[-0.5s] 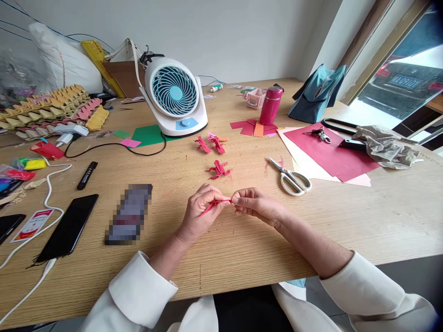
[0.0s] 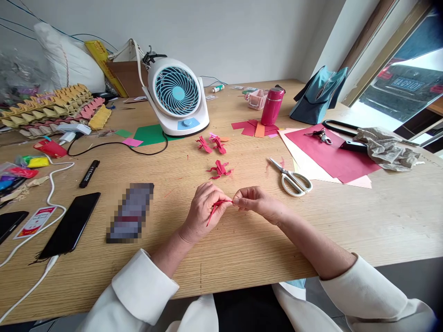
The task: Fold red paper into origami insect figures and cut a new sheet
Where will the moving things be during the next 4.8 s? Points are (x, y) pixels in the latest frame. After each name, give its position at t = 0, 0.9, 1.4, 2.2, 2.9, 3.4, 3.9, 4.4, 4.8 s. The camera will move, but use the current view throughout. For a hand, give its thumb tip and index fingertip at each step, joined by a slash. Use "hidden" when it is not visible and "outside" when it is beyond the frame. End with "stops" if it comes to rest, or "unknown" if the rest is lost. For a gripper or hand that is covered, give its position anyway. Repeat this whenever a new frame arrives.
red origami insect piece: (217, 205) (215, 203) (218, 206) (216, 199) (230, 207) (228, 202) stops
left hand: (231, 202)/(230, 205) (227, 199)/(226, 202) (227, 200)/(229, 202) (225, 193)/(226, 196) (226, 203)/(234, 187) (226, 197)/(226, 194) (228, 201)/(228, 192) (227, 201)/(228, 194) (228, 199)/(222, 200)
right hand: (230, 202)/(237, 207) (235, 198)/(231, 201) (237, 200)/(235, 205) (224, 206)/(224, 203) (232, 211)/(231, 216) (230, 198)/(229, 198) (229, 199)/(231, 201) (227, 200)/(230, 204) (230, 198)/(234, 201)

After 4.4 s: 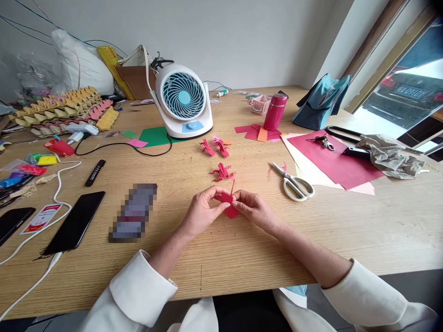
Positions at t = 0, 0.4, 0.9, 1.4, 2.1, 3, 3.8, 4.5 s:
left hand: (230, 203)/(230, 197) (230, 202)/(225, 202) (231, 203)/(231, 202) (231, 199)/(231, 198) (233, 201)/(235, 201) (235, 204)/(235, 207) (234, 202)/(234, 203) (229, 201)/(231, 201)
right hand: (230, 202)/(232, 206) (233, 201)/(236, 204) (230, 203)/(233, 207) (230, 204)/(233, 207) (236, 194)/(234, 192) (234, 201)/(236, 200) (236, 201)/(237, 204) (234, 198)/(234, 201)

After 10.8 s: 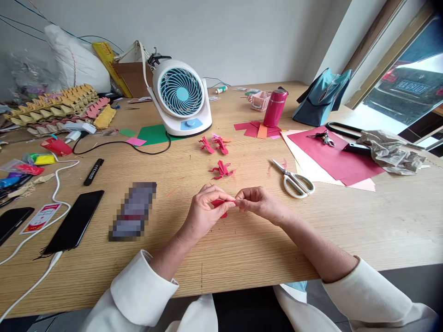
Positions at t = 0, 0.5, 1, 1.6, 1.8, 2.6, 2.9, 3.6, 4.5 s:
red origami insect piece: (221, 204) (221, 205) (220, 207) (219, 205) (218, 204) (220, 207) (222, 208) (222, 211) (228, 195)
left hand: (234, 203)/(235, 203) (234, 201)/(234, 205) (232, 201)/(230, 206) (230, 198)/(229, 203) (231, 199)/(230, 203) (228, 194)/(225, 201) (229, 193)/(226, 198) (227, 192)/(228, 196) (231, 195)/(226, 196)
right hand: (232, 204)/(237, 209) (235, 201)/(237, 207) (234, 200)/(237, 208) (235, 199)/(235, 201) (236, 199)/(236, 202) (233, 196)/(233, 196) (225, 210)/(229, 216) (227, 214)/(229, 219) (231, 197)/(233, 199)

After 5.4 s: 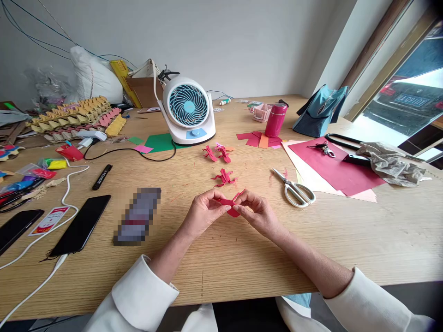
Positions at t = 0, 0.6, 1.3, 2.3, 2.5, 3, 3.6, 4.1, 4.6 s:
left hand: (235, 205)/(227, 205) (233, 207)/(233, 204) (231, 200)/(229, 197) (232, 198)/(230, 200) (229, 197)/(228, 200) (228, 196)/(226, 202) (230, 200)/(224, 205) stops
right hand: (233, 206)/(236, 209) (235, 205)/(242, 206) (236, 203)/(235, 206) (235, 205)/(237, 204) (235, 207)/(235, 204) (232, 210)/(234, 204) (233, 209)/(233, 201) (233, 210)/(231, 204) (234, 210)/(229, 199)

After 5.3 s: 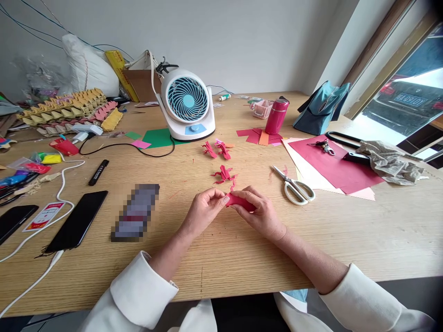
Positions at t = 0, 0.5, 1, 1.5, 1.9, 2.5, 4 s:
red origami insect piece: (237, 201) (236, 202) (240, 197) (247, 187) (247, 186) (248, 189) (251, 189)
red origami insect piece: (224, 173) (224, 173) (224, 173) (224, 178) (220, 180) (229, 184) (234, 184)
left hand: (231, 197)/(228, 203) (231, 197)/(231, 202) (216, 186)/(219, 190) (223, 177)/(233, 177) (221, 184)/(228, 180) (229, 189)/(238, 181) (234, 189)/(242, 181)
right hand: (235, 206)/(230, 195) (234, 207)/(228, 196) (237, 200)/(234, 191) (243, 191)/(241, 184) stops

